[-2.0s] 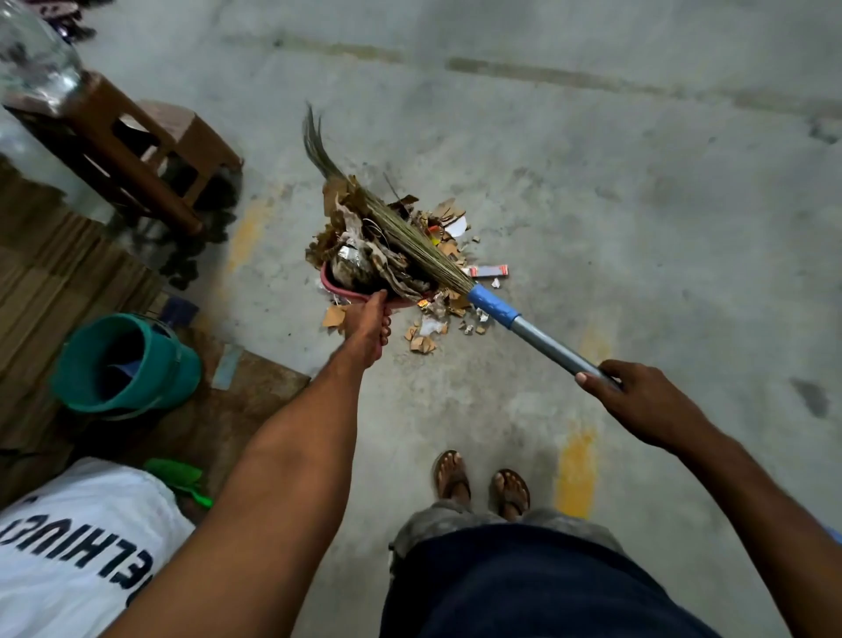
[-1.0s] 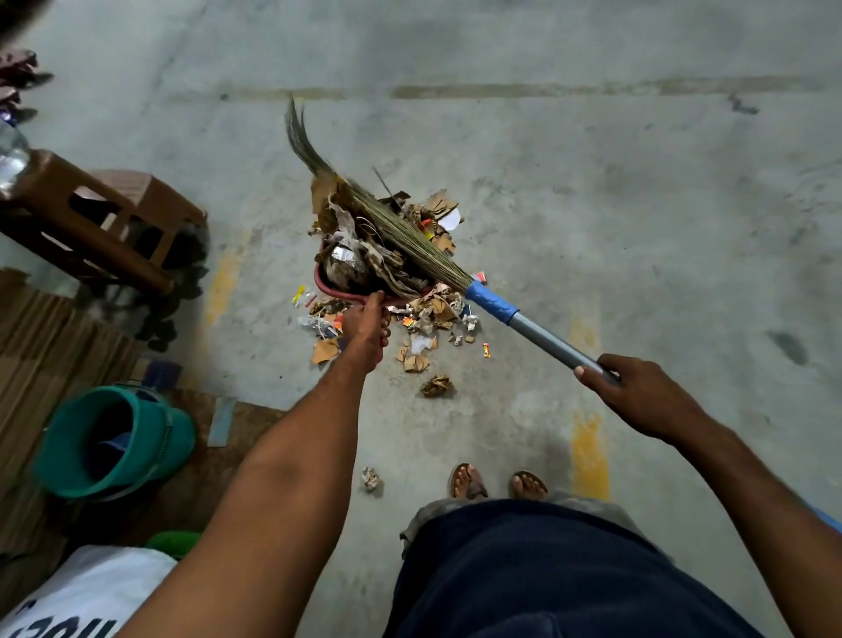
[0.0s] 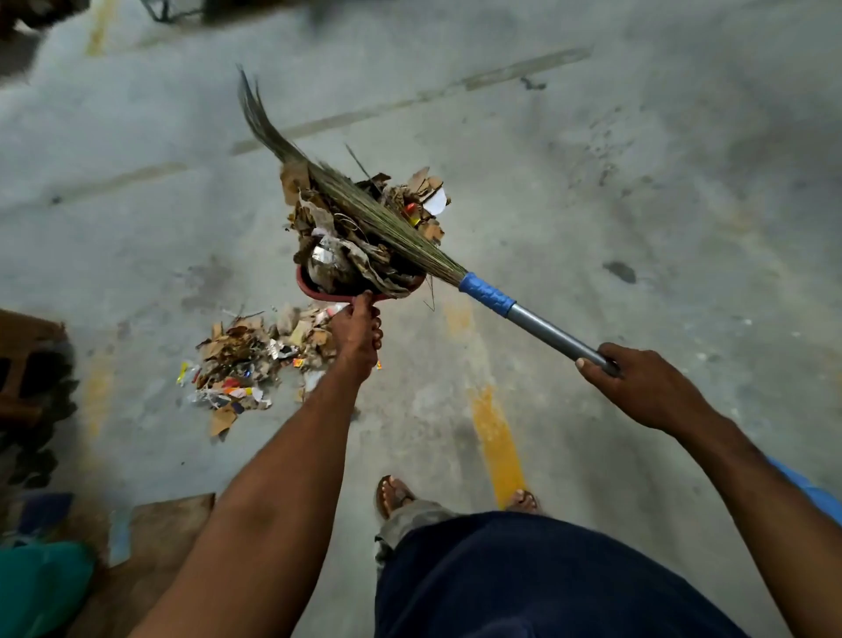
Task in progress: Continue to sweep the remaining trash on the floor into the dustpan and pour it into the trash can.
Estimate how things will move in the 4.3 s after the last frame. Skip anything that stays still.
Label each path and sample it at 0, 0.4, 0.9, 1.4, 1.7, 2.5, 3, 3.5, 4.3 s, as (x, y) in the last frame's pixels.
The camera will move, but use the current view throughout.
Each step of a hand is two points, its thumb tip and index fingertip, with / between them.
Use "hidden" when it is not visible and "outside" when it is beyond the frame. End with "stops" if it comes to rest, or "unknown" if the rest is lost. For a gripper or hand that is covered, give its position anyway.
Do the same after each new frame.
red plastic dustpan: (358, 268) (508, 221) (735, 144) outside outside outside outside outside outside
grass broom with blue and silver handle: (484, 293) (639, 276) outside outside outside outside outside outside outside
bunch of cardboard and paper scraps: (360, 237) (498, 196) (715, 141) outside outside outside outside outside outside
left hand: (378, 295)/(381, 311) (522, 248)/(520, 264) (722, 178)/(709, 196) outside outside outside outside outside outside
right hand: (587, 362)/(611, 380) (744, 369)/(771, 398) outside outside outside outside outside outside outside

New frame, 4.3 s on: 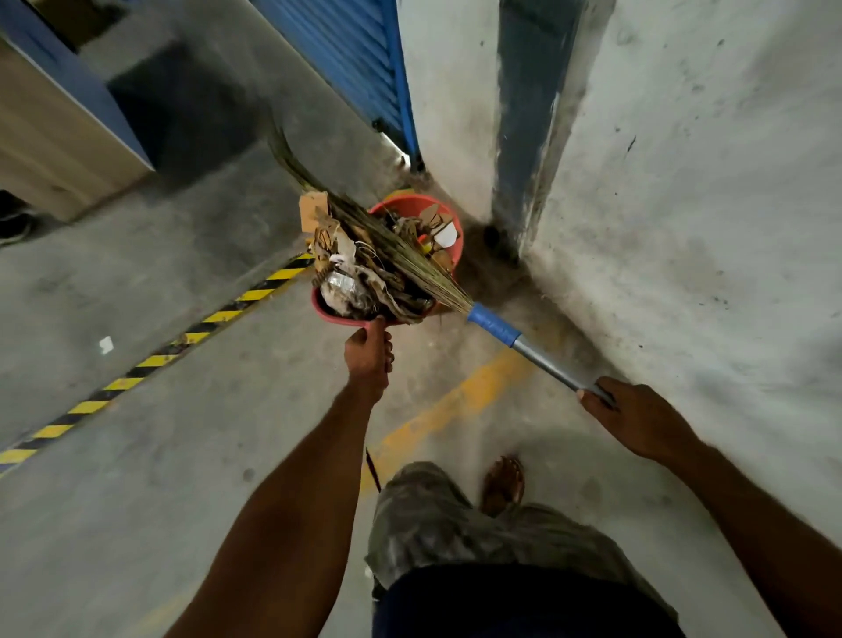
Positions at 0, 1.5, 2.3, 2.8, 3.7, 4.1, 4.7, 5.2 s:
red plastic dustpan: (372, 292) (389, 240) (359, 287) (374, 408) outside outside outside outside
grass broom with blue and silver handle: (491, 324) (474, 241) (488, 308) (508, 493) outside outside hidden hidden
bunch of cardboard and paper scraps: (375, 263) (415, 249) (415, 249) (415, 249) (415, 249) (415, 249) (415, 249) hidden
left hand: (383, 321)/(387, 340) (390, 246)/(390, 245) (365, 322)/(364, 336) (377, 454)/(370, 486) outside outside outside outside
right hand: (583, 396)/(604, 411) (518, 288)/(539, 299) (557, 387)/(585, 419) outside outside outside unknown

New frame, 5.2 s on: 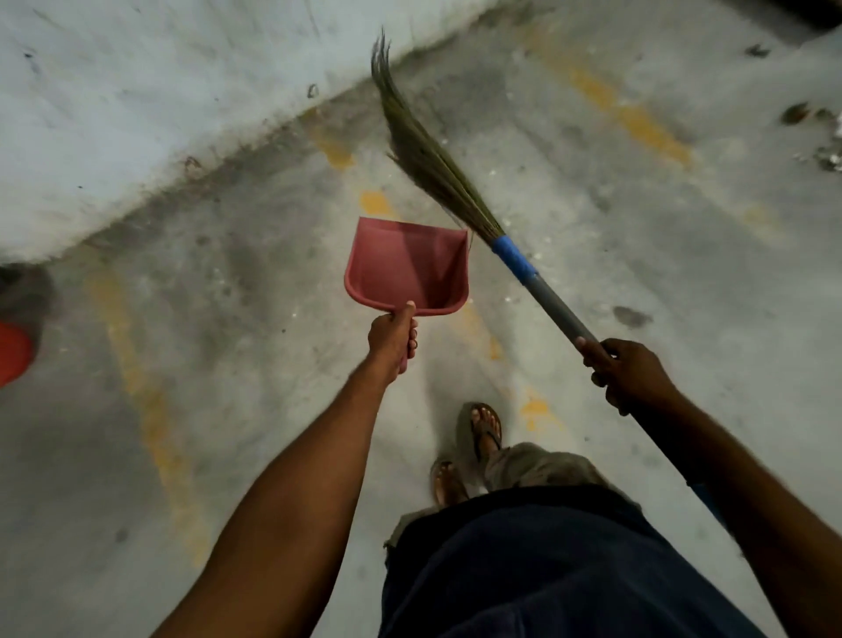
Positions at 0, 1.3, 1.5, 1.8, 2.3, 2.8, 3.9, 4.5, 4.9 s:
red plastic dustpan: (408, 266) outside outside outside outside outside outside outside outside
grass broom with blue and silver handle: (513, 259) outside outside outside outside outside outside outside outside
left hand: (412, 305)/(418, 325) (839, 187)/(833, 204) outside outside outside outside outside outside outside
right hand: (575, 338)/(586, 368) outside outside outside outside outside outside outside outside

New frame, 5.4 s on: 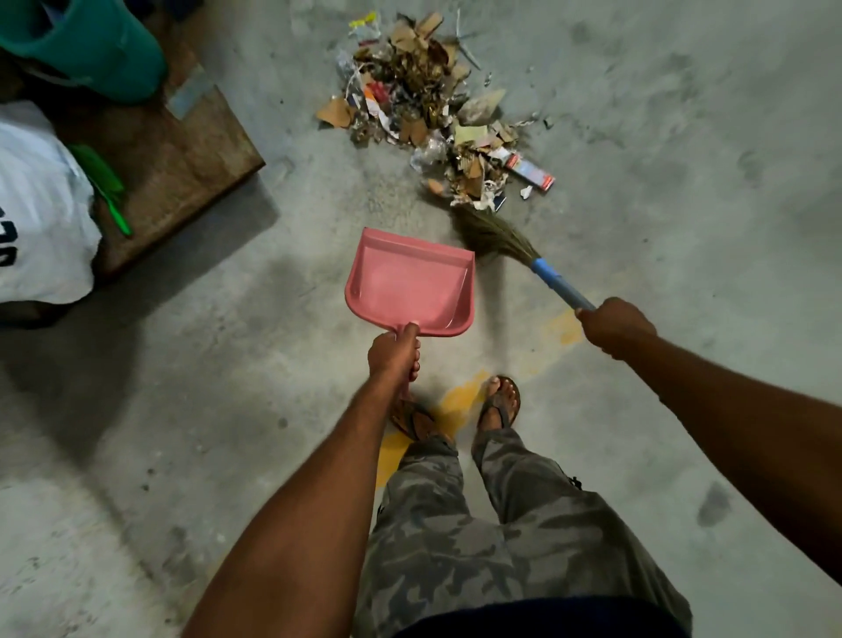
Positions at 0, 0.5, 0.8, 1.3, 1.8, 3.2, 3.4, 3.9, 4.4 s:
red plastic dustpan: (410, 283) (387, 229) (324, 201) (236, 159) (257, 116) (350, 142) (371, 166) (428, 152) (401, 147)
grass broom with blue and silver handle: (545, 270) (515, 202) (471, 218) (323, 150) (369, 135) (437, 130) (468, 158) (456, 198) (460, 177)
left hand: (415, 327)/(419, 345) (387, 273)/(390, 294) (324, 249)/(327, 271) (236, 204)/(239, 221) (248, 158)/(241, 173) (333, 161)/(326, 168) (357, 176)/(349, 180) (423, 160)/(416, 168) (392, 157)/(387, 168)
right hand: (577, 311)/(598, 328) (559, 275)/(576, 307) (513, 296)/(522, 331) (357, 186)/(375, 210) (376, 179)/(380, 206) (434, 189)/(437, 212) (459, 214)/(459, 236) (456, 252)/(458, 265) (462, 229)/(464, 242)

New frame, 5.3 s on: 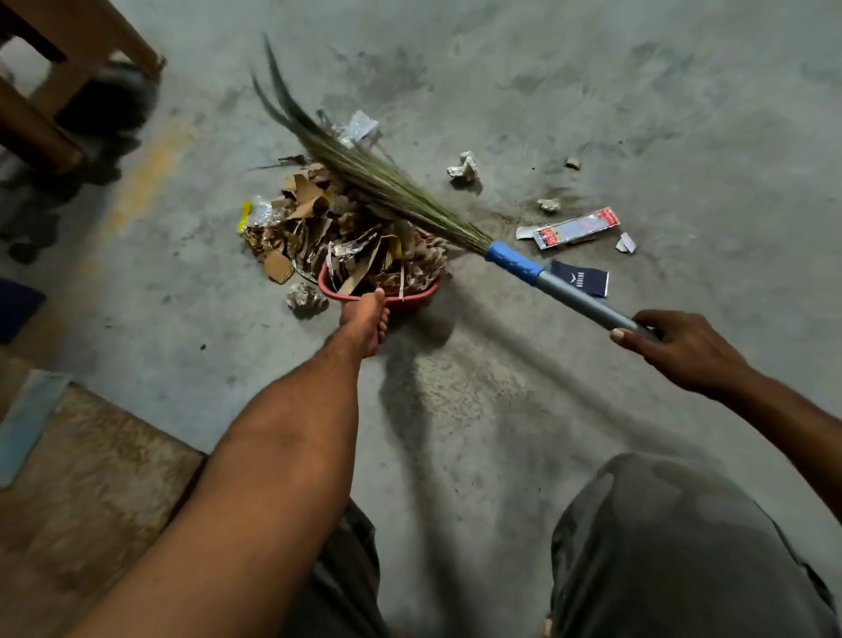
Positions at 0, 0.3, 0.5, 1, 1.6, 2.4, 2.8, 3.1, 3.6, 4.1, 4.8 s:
red plastic dustpan: (380, 274) (378, 275) (376, 262) (304, 103) hidden hidden hidden hidden hidden hidden hidden
grass broom with blue and silver handle: (513, 262) (483, 295) (489, 289) (528, 120) hidden hidden hidden hidden hidden hidden hidden
pile of cardboard scraps and wrappers: (364, 239) (371, 243) (366, 238) (324, 123) outside hidden hidden hidden hidden hidden hidden
left hand: (381, 297)/(387, 310) (381, 299)/(386, 315) (378, 288)/(386, 308) (306, 162)/(309, 194) unknown
right hand: (609, 332)/(629, 349) (577, 352)/(599, 366) (588, 359)/(615, 377) (815, 263)/outside unknown

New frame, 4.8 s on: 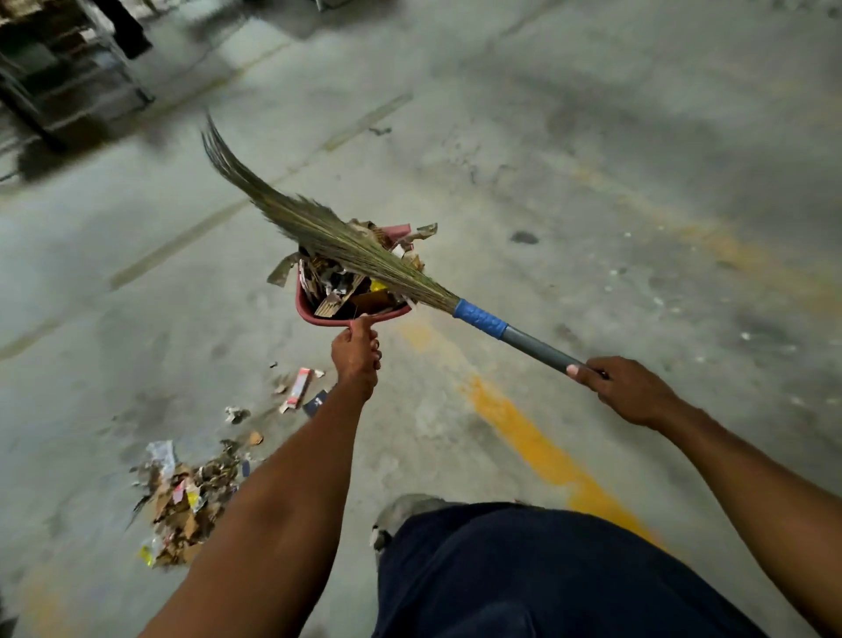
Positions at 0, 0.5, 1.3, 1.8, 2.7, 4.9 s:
red plastic dustpan: (354, 281) (522, 180) (775, 26) outside outside outside
grass broom with blue and silver handle: (480, 318) (627, 243) outside outside outside outside
pile of cardboard scraps and wrappers: (351, 271) (523, 171) (778, 16) outside outside outside
left hand: (376, 318)/(381, 335) (526, 220)/(524, 235) (756, 67)/(751, 79) outside outside outside
right hand: (576, 363)/(609, 391) (707, 301)/(729, 337) outside outside outside outside

